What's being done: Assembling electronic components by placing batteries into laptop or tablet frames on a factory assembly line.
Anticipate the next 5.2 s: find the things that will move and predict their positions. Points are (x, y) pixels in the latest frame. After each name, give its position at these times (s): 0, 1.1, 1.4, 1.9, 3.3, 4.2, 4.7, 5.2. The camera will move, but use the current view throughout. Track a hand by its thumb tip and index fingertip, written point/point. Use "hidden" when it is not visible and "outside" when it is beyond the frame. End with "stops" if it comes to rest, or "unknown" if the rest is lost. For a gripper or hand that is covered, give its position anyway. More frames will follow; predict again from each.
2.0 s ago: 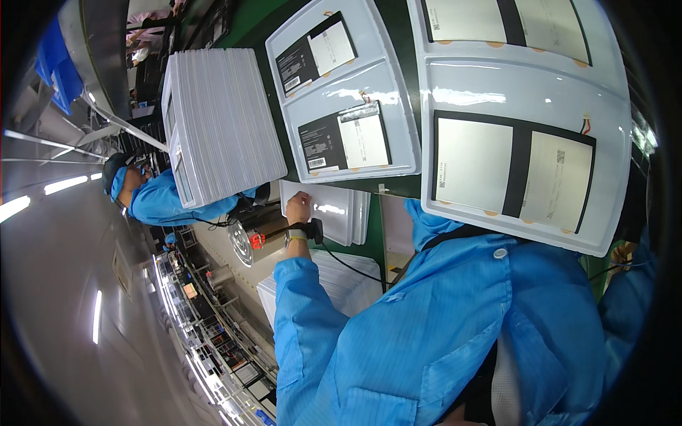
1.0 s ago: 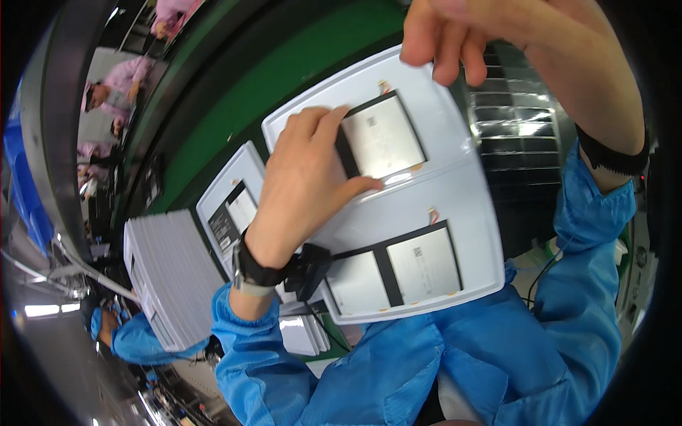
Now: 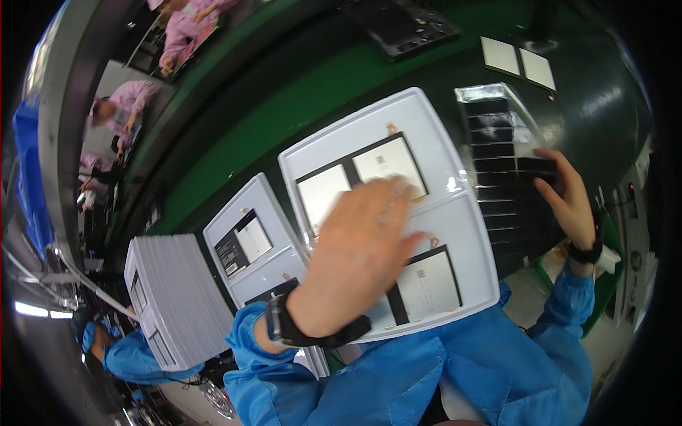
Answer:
clear sheet of black tape strips: (509, 165) (484, 235) (516, 204) (540, 177) (501, 171) (517, 128) stops
silver and black flat battery: (162, 349) (162, 349) (162, 349) (164, 345) (413, 215) (432, 239) (377, 229) (392, 242)
black tape strip: hidden hidden hidden hidden hidden (437, 239) (421, 247) (410, 197)
left hand: (417, 239)/(416, 190) (479, 196)/(477, 173) (402, 267)/(376, 216) (180, 357)/(157, 327) (426, 216)/(428, 151) (416, 252)/(402, 178) (396, 261)/(369, 216) (372, 241)/(383, 222)

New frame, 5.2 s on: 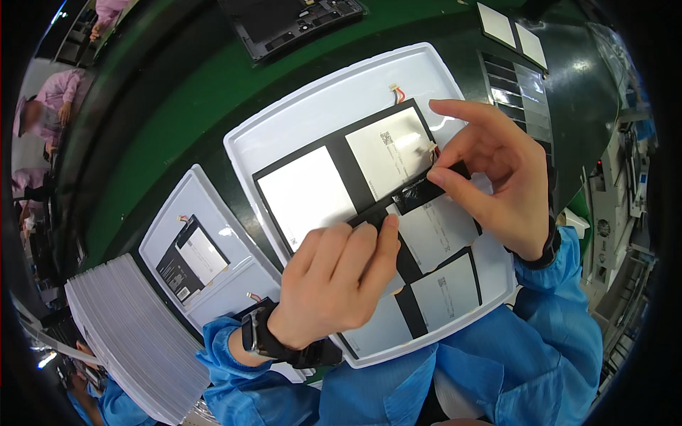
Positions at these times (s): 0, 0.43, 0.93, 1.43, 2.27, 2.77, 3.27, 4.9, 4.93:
silver and black flat battery: (400, 247) (402, 243) (401, 242) (403, 237) (357, 389) (138, 397) hidden hidden hidden
black tablet frame: (293, 21) (293, 21) (293, 21) (293, 21) (293, 21) (293, 21) (293, 21) outside outside
black tape strip: (424, 190) (421, 193) (419, 189) (422, 183) (421, 340) hidden hidden hidden hidden
left hand: (368, 246)/(388, 224) (368, 251)/(389, 227) (372, 252)/(396, 214) (378, 247)/(393, 208) (347, 348)/(321, 337) (106, 368)/(112, 370) (118, 363)/(115, 355) outside/(268, 1) outside
right hand: (439, 179)/(433, 106) (439, 183)/(437, 108) (440, 180)/(442, 101) (436, 180)/(453, 96) (527, 231)/(543, 115) (545, 111)/(530, 47) (519, 54)/(531, 42) outside outside

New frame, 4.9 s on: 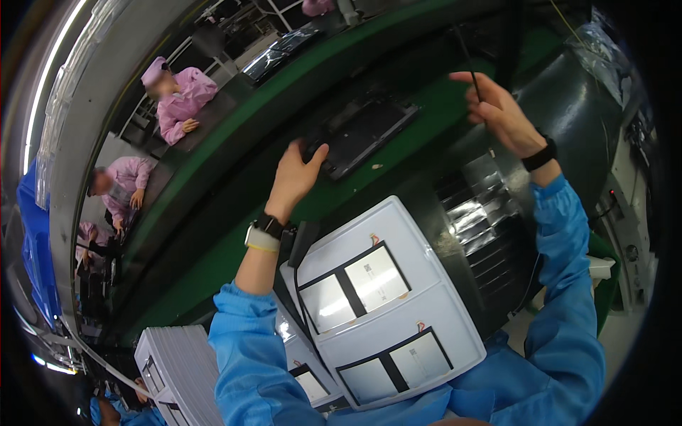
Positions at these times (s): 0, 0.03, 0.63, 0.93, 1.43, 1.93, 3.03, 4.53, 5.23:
flat battery with black label: (471, 72) (464, 63) (368, 140) (361, 119) (334, 105) (399, 74) (327, 151) (295, 176) (298, 227)
black tablet frame: (360, 130) (362, 128) (349, 169) (349, 169) (349, 169) (349, 169) (325, 143) (292, 167) (296, 224)
left hand: (327, 151)/(304, 150) (332, 145)/(310, 140) (303, 98)/(316, 103) (286, 105)/(296, 106) (289, 107)/(285, 105) (350, 138)/(346, 140) (316, 196)/(296, 147) (315, 195)/(295, 165) (289, 217)/(270, 192)
right hand: (476, 108)/(454, 80) (477, 101)/(446, 80) (413, 98)/(372, 147) (417, 95)/(403, 92) (401, 81)/(400, 70) (412, 44)/(408, 29) (349, 117)/(338, 94) (328, 186)/(311, 153) (371, 135)/(368, 107)

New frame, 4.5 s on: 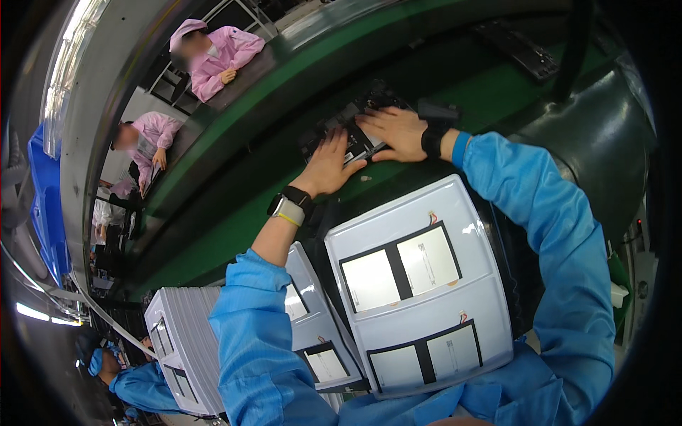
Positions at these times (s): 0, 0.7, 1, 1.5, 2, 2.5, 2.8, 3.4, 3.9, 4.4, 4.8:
clear sheet of black tape strips: (530, 242) (530, 242) (530, 242) (541, 228) (571, 205) (579, 223) (576, 230) (527, 205) (528, 177) stops
flat battery with black label: (357, 138) (378, 197) stops
black tablet frame: (357, 128) (377, 194) stops
black tape strip: hidden hidden hidden hidden (529, 159) (522, 160) (523, 153) (476, 264) (447, 268) (417, 237) (416, 237)
left hand: (362, 164)/(342, 130) (335, 185)/(315, 156) (400, 238)/(400, 200) (521, 198)/(520, 166) (533, 175)/(548, 138) (551, 185)/(552, 153) (531, 169)/(531, 152) (465, 283)/(458, 191) (425, 285)/(431, 251) (397, 263)/(402, 251) (396, 265)/(402, 253)
right hand: (377, 156)/(362, 119) (433, 109)/(431, 80) (527, 166)/(551, 147) (534, 179)/(531, 172) (569, 161)/(550, 163) (583, 192)/(560, 177) (582, 202)/(558, 185) (542, 160)/(543, 129) (466, 252)/(452, 210) (429, 228)/(421, 194) (428, 227)/(425, 194)

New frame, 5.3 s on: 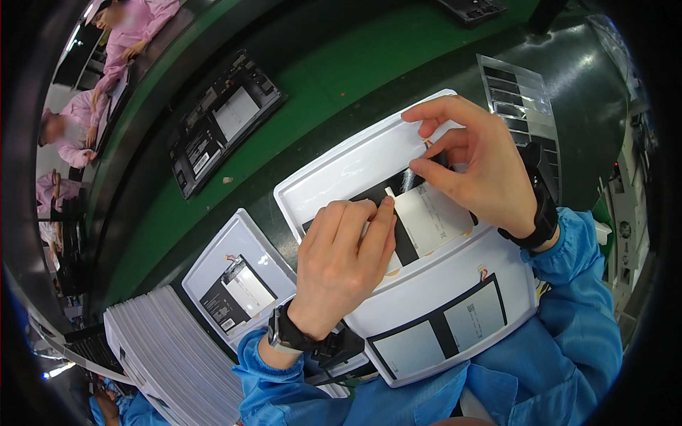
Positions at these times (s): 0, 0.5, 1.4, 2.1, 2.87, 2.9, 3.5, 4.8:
clear sheet of black tape strips: (520, 109) (520, 109) (520, 109) (520, 109) (508, 134) (510, 137) (524, 153) (495, 128)
black tape strip: (406, 180) (411, 176) (419, 171) (418, 171) (432, 166) stops
left hand: (381, 221)/(390, 204) (384, 226)/(391, 190) (378, 234)/(394, 192) (365, 229)/(392, 193) (367, 217)/(387, 187) (367, 216)/(386, 185) (537, 201)/(537, 174) (555, 344)/(574, 193)
right hand: (422, 166)/(414, 123) (427, 168)/(411, 120) (455, 162)/(436, 98) (464, 148)/(440, 87) (554, 167)/(575, 155) (548, 170)/(570, 157) (539, 171)/(553, 152) (554, 141)/(568, 116)

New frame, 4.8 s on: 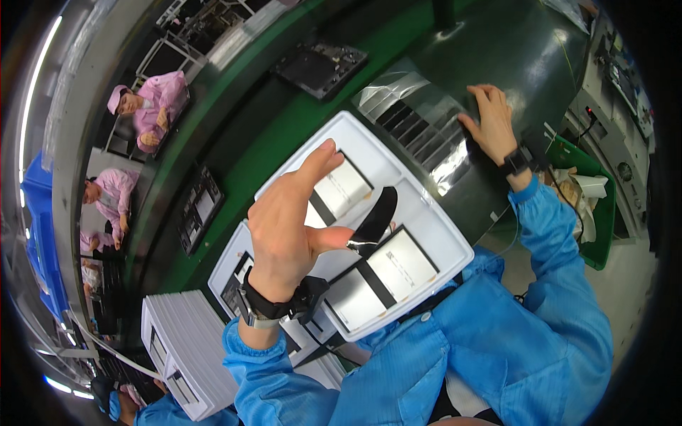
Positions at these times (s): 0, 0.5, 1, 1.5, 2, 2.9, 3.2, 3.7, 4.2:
clear sheet of black tape strips: (418, 126) (429, 140) stops
black tape strip: (374, 222) (393, 235) (383, 247) (383, 247) (384, 244) (389, 243) stops
left hand: (363, 237)/(321, 144) (368, 275)/(353, 247) (372, 273)/(364, 265) (372, 273)/(365, 264) (375, 276)/(373, 253) (370, 277)/(374, 255) (371, 277)/(373, 254) (364, 274)/(370, 253) (342, 296)/(308, 276)
right hand: (468, 114)/(471, 86) (402, 223)/(387, 181) (395, 238)/(380, 191) (396, 238)/(380, 189) (395, 234)/(382, 189) (413, 227)/(390, 200) (423, 223)/(397, 198) (432, 265)/(414, 225) (453, 220)/(434, 189)

